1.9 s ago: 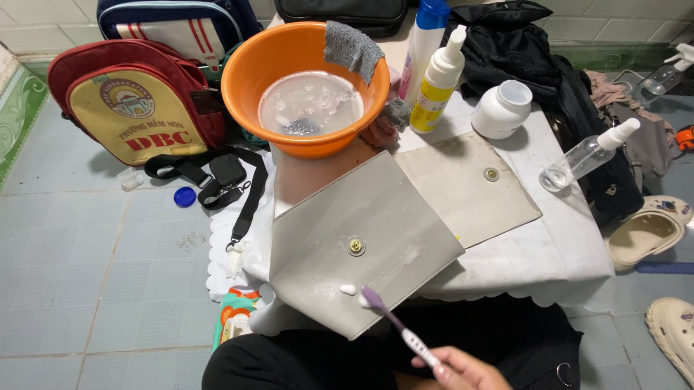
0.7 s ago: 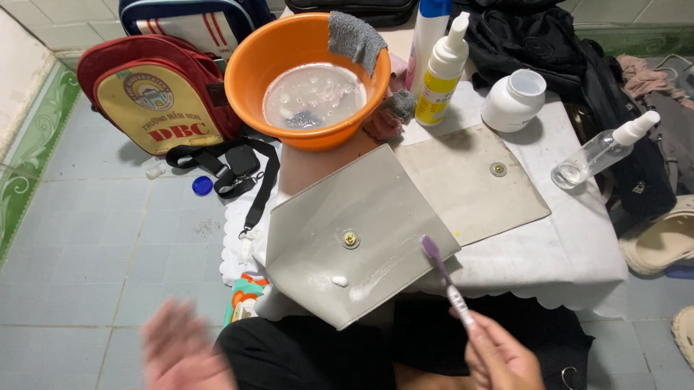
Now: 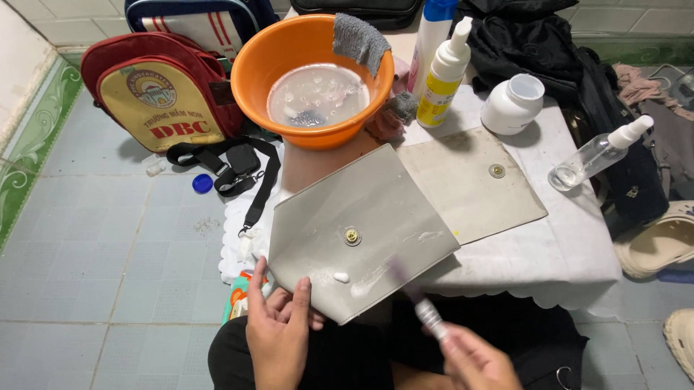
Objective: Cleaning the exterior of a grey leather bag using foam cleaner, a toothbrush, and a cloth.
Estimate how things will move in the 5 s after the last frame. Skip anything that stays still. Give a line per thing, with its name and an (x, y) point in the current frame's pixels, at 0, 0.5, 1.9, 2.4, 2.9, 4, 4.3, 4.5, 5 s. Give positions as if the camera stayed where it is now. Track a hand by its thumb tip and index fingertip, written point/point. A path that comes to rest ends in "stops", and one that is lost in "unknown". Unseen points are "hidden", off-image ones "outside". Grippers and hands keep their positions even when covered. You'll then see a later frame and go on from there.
purple and white toothbrush: (427, 313) (448, 302) (476, 296) (459, 313) (471, 296) (434, 294) (409, 308) (414, 286) (413, 311)
grey leather bag: (399, 216) (407, 208) (413, 214) (410, 206) stops
left hand: (305, 284)/(262, 265) (308, 269)/(277, 239) (316, 274)/(287, 244) (315, 266)/(287, 238) (318, 266)/(290, 240) (316, 264)/(290, 234) stops
right hand: (449, 350)/(431, 328) (469, 339)/(447, 321) (485, 347)/(484, 321) (481, 355)/(481, 326) (488, 331)/(486, 304) (455, 332)/(447, 301) (441, 341)/(431, 314) (435, 324)/(427, 295) (441, 353)/(436, 320)

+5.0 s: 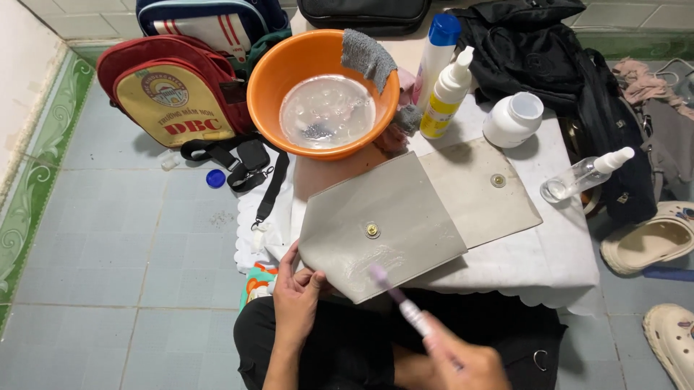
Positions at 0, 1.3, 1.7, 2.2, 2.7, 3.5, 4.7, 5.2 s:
purple and white toothbrush: (411, 312) (458, 300) (489, 283) (462, 284) (431, 286) (425, 288) (409, 307) (385, 291)
right hand: (434, 349)/(432, 320) (470, 337)/(472, 310) (495, 317)/(497, 292) (472, 317)/(473, 288) (449, 317)/(446, 288) (446, 319)/(443, 291) (434, 333)/(428, 316) (410, 308)/(408, 298)

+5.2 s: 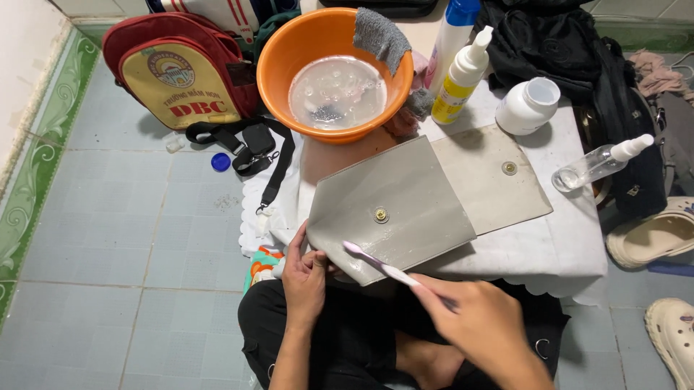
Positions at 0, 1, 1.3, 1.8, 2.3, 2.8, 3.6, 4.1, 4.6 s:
purple and white toothbrush: (397, 275) (364, 260) (424, 305) (460, 293) (489, 290) (463, 286) (457, 219) (490, 247) (384, 233)
right hand: (422, 292)/(420, 283) (394, 277)/(387, 266) (451, 326)/(440, 307) (483, 321)/(479, 301) (507, 317)/(508, 300) (479, 315)/(480, 294) (479, 242)/(479, 227) (510, 269)/(509, 252) (412, 249)/(408, 233)

